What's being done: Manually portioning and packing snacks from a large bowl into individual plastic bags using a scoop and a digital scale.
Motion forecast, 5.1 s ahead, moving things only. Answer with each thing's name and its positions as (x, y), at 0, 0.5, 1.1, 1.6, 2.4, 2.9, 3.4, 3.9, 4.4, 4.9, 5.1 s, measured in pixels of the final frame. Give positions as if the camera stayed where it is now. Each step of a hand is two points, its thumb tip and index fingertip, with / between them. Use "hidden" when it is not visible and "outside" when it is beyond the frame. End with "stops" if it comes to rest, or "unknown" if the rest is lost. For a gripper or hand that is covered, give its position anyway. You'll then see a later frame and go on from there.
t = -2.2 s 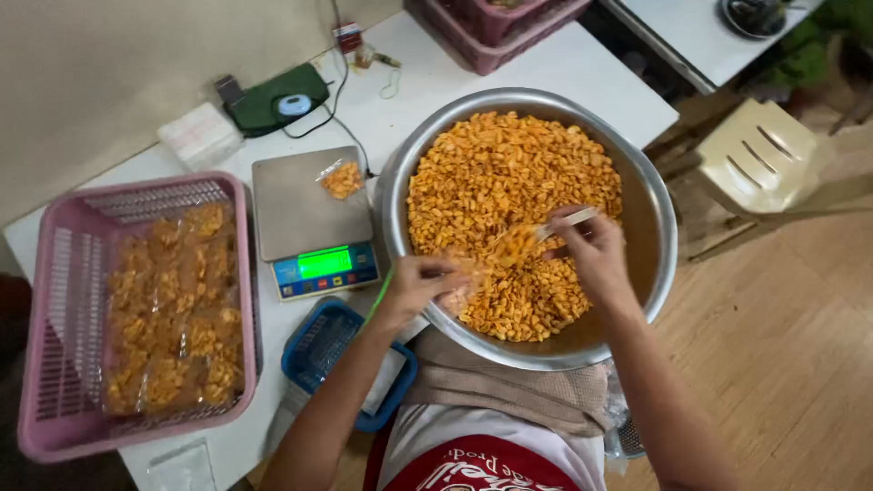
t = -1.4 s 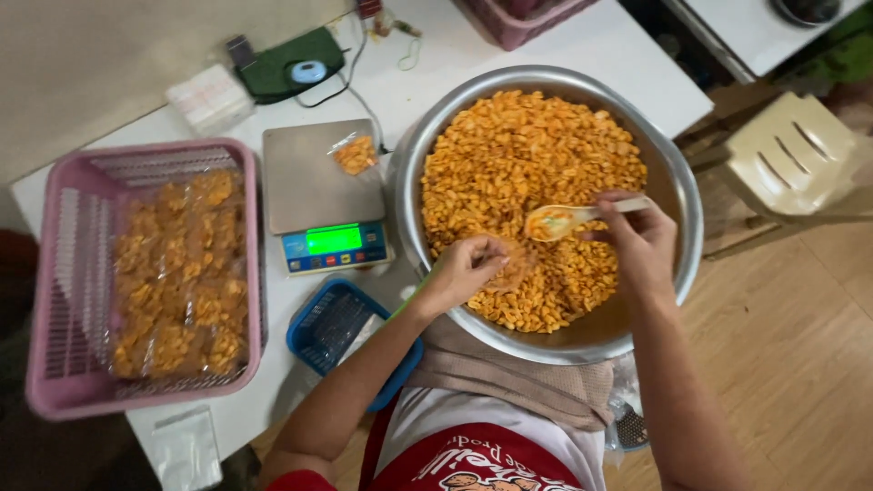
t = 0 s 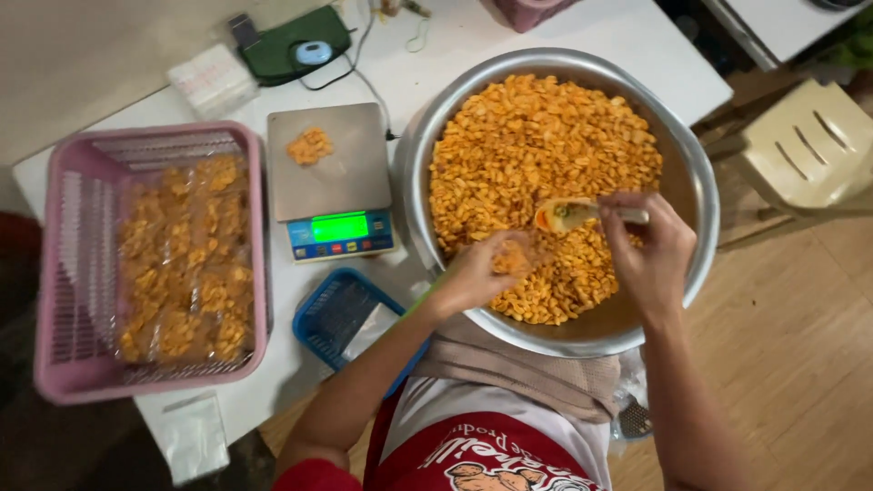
cream plastic soup spoon: (587, 213) (595, 227) (553, 206) (519, 252) (544, 228) (564, 218) (550, 251) (549, 246) (594, 223) stops
small clear snack bag: (511, 258) (176, 149) hidden hidden hidden hidden hidden hidden hidden hidden hidden
small clear snack bag: (310, 146) (310, 146) (310, 146) (310, 146) (310, 146) (310, 146) (310, 146) (299, 164) (507, 260) (519, 267) (517, 268)
small clear snack bag: hidden hidden hidden (424, 297) (472, 255) (517, 247) (383, 138) (362, 141) stops
left hand: (519, 286)/(525, 239) (199, 159)/(192, 153) (377, 323)/(360, 321) (425, 286)/(427, 284) (478, 261)/(473, 248) (524, 263)/(515, 226) (392, 139)/(389, 137) (287, 155)/(286, 150) (495, 287)/(501, 226) (509, 298)/(518, 240) (502, 297)/(513, 241)
right hand: (604, 207)/(605, 201) (608, 219)/(609, 211) (549, 194)/(547, 193) (521, 243)/(523, 239) (559, 222)/(557, 218) (572, 229)/(565, 230) (560, 243)/(555, 236) (566, 237)/(558, 234) (611, 213)/(613, 208) stops

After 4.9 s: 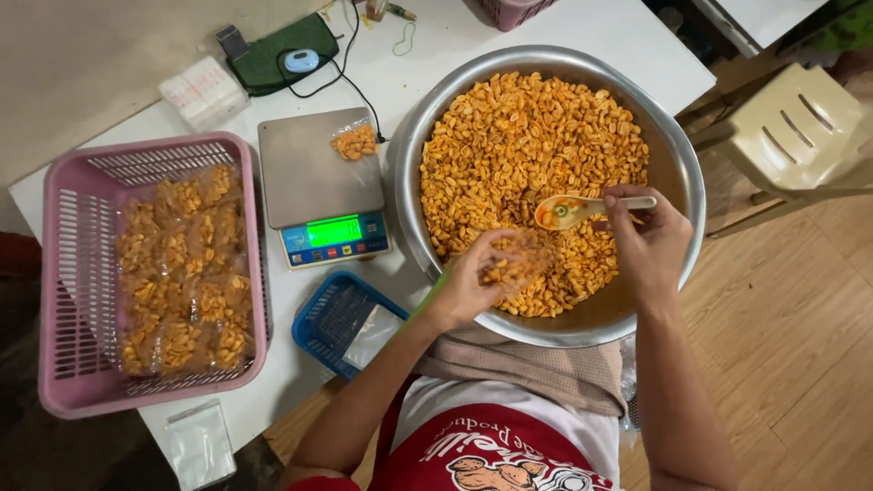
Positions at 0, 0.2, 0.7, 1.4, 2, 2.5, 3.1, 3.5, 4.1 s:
cream plastic soup spoon: (587, 207) (582, 212) (583, 212) (597, 166) (534, 246) (535, 224) (530, 244) (555, 201) (581, 187)
small clear snack bag: (516, 259) (513, 261) (438, 233) hidden hidden hidden hidden hidden hidden
small clear snack bag: hidden hidden hidden hidden (428, 299) (501, 252) (478, 232) (479, 238) (491, 239)
left hand: (507, 291)/(513, 233) (500, 290)/(508, 234) (405, 243)/(408, 242) (378, 320)/(352, 317) (424, 286)/(426, 284) (509, 261)/(506, 238) (474, 234)/(474, 232) (481, 240)/(480, 231) (493, 238)/(493, 231)
right hand: (608, 200)/(606, 197) (601, 201)/(601, 198) (606, 198)/(609, 198) (599, 166)/(598, 163) (537, 240)/(538, 236) (547, 236)/(539, 233) (531, 238)/(531, 234) (567, 195)/(564, 191) (599, 178)/(600, 174)

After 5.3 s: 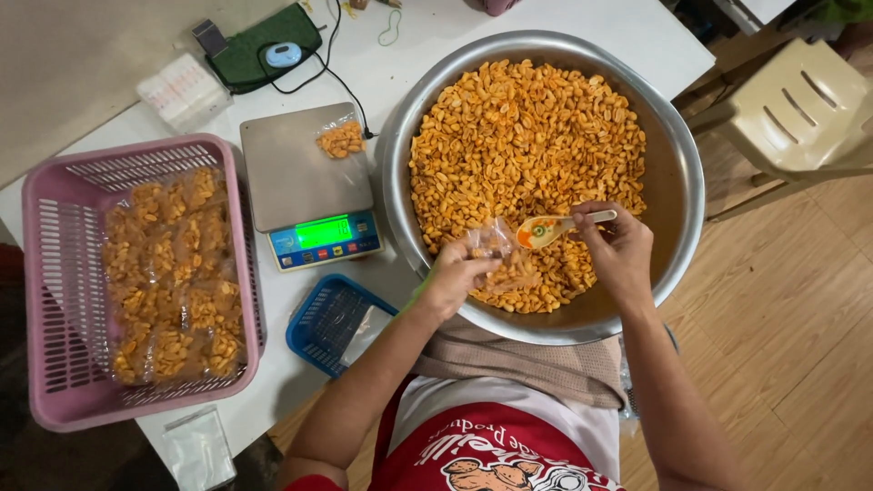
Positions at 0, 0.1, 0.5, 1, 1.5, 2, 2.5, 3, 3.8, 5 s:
cream plastic soup spoon: (561, 225) (562, 225) (564, 221) (555, 223) (581, 223) (536, 220) (616, 238) (703, 281) (532, 220) (609, 166)
small clear snack bag: (341, 139) (341, 139) (341, 139) (341, 139) (341, 139) (341, 139) (341, 139) (341, 139) (461, 251) hidden
small clear snack bag: (505, 265) (508, 266) (524, 282) (522, 291) (475, 245) (354, 187) (271, 151) (273, 139) (284, 143) (284, 143)
left hand: (503, 260)/(500, 243) (507, 267)/(505, 241) (525, 267)/(527, 257) (531, 265)/(533, 285) (475, 218)/(496, 224) (348, 173)/(352, 170) (274, 142)/(281, 133) (310, 139)/(314, 133) (465, 280)/(460, 225) (373, 309)/(352, 309)
right hand: (577, 215)/(575, 209) (576, 216)/(574, 210) (579, 212)/(579, 207) (568, 210)/(567, 204) (587, 218)/(583, 212) (543, 214)/(544, 212) (644, 233)/(649, 226) (701, 270)/(709, 261) (548, 207)/(546, 202) (612, 175)/(609, 163)

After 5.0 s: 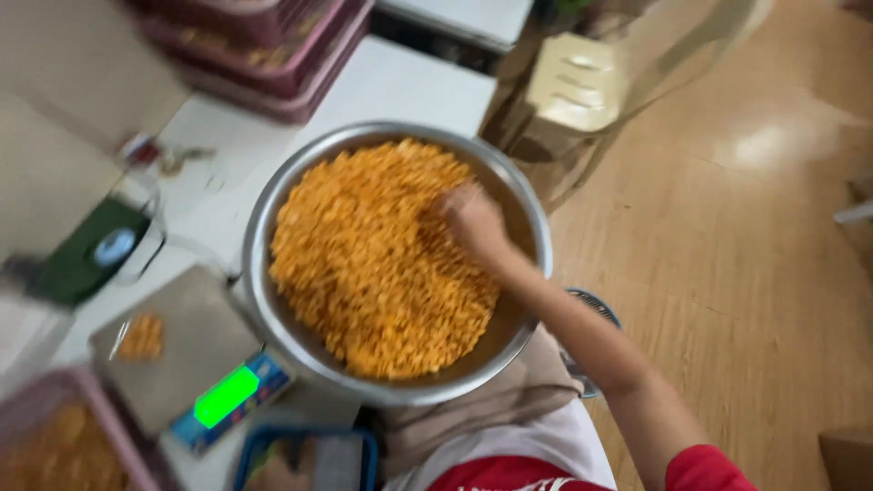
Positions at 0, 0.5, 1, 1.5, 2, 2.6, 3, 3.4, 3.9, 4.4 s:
cream plastic soup spoon: (445, 207) (405, 284) (397, 281) (379, 288) (427, 249) (417, 283) (404, 273) (394, 267) (459, 253) (456, 195)
small clear snack bag: (139, 337) (139, 337) (139, 337) (139, 337) (139, 337) (131, 341) (254, 344) (380, 312) outside hidden
small clear snack bag: hidden hidden (344, 348) (382, 311) (270, 281) (207, 298) stops
left hand: (312, 440)/(295, 449) (280, 456)/(285, 456) (348, 362)/(345, 357) (379, 337)/(369, 314) (251, 296)/(254, 289) (107, 356)/(114, 353) (210, 331)/(217, 331) (351, 303)/(361, 305) outside (306, 439)/(268, 437)
right hand: (451, 213)/(443, 205) (399, 284)/(397, 285) (397, 270)/(396, 265) (388, 283)/(380, 287) (436, 233)/(437, 230) (421, 269)/(418, 264) (411, 258)/(408, 255) (402, 247)/(405, 244) (465, 238)/(465, 239) (448, 192)/(452, 194)

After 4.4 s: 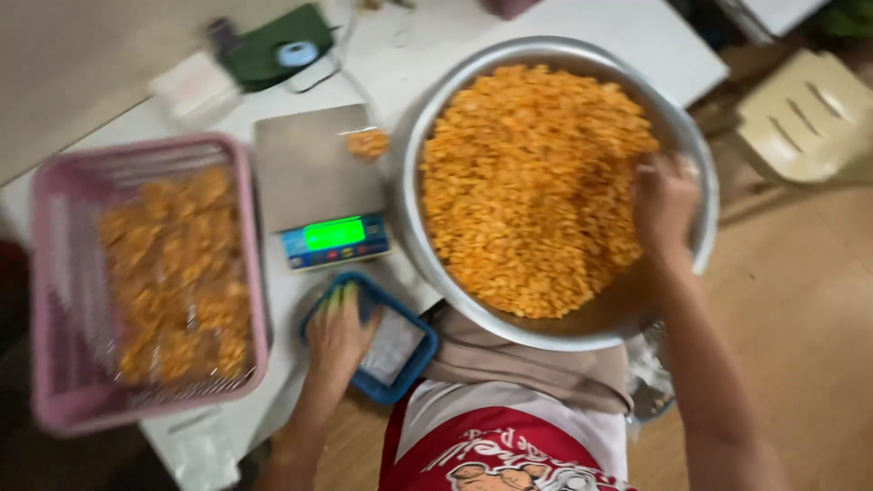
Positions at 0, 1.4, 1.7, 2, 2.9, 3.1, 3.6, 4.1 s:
cream plastic soup spoon: (644, 169) (571, 212) (534, 247) (578, 205) (597, 198) (601, 202) (572, 236) (575, 228)
small clear snack bag: hidden (501, 244) (480, 239) (485, 240) (525, 257) (473, 203) (297, 143) (297, 143)
left hand: (384, 311)/(354, 290) (498, 254)/(508, 236) (480, 240)/(478, 235) (487, 243)/(485, 227) (534, 258)/(535, 253) (466, 207)/(475, 200) (366, 158)/(362, 162) (258, 213)/(210, 202)
right hand: (638, 162)/(639, 166) (575, 207)/(569, 202) (535, 247)/(532, 241) (587, 194)/(583, 191) (620, 183)/(622, 178) (624, 190)/(620, 196) (587, 225)/(583, 223) (585, 219)/(584, 231)

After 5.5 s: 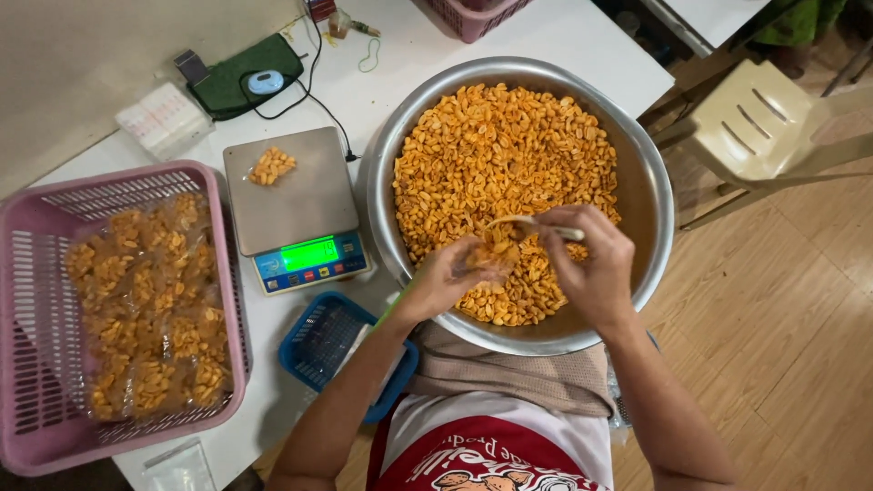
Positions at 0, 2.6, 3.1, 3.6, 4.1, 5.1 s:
cream plastic soup spoon: (531, 225) (535, 260) (547, 229) (576, 220) (544, 259) (557, 255)
small clear snack bag: (491, 255) (329, 157) (329, 157) (329, 157) (329, 157) (512, 277)
small clear snack bag: hidden (399, 304) (510, 257) (473, 241) (260, 174) hidden
left hand: (491, 275)/(487, 247) (426, 285)/(430, 274) (516, 267)/(514, 241) (476, 227)/(482, 234) (324, 180)/(321, 172) (519, 264)/(530, 258)
right hand: (545, 227)/(541, 224) (537, 254)/(530, 252) (560, 237)/(555, 229) (598, 212)/(598, 209) (554, 258)/(551, 250) (554, 257)/(550, 252)

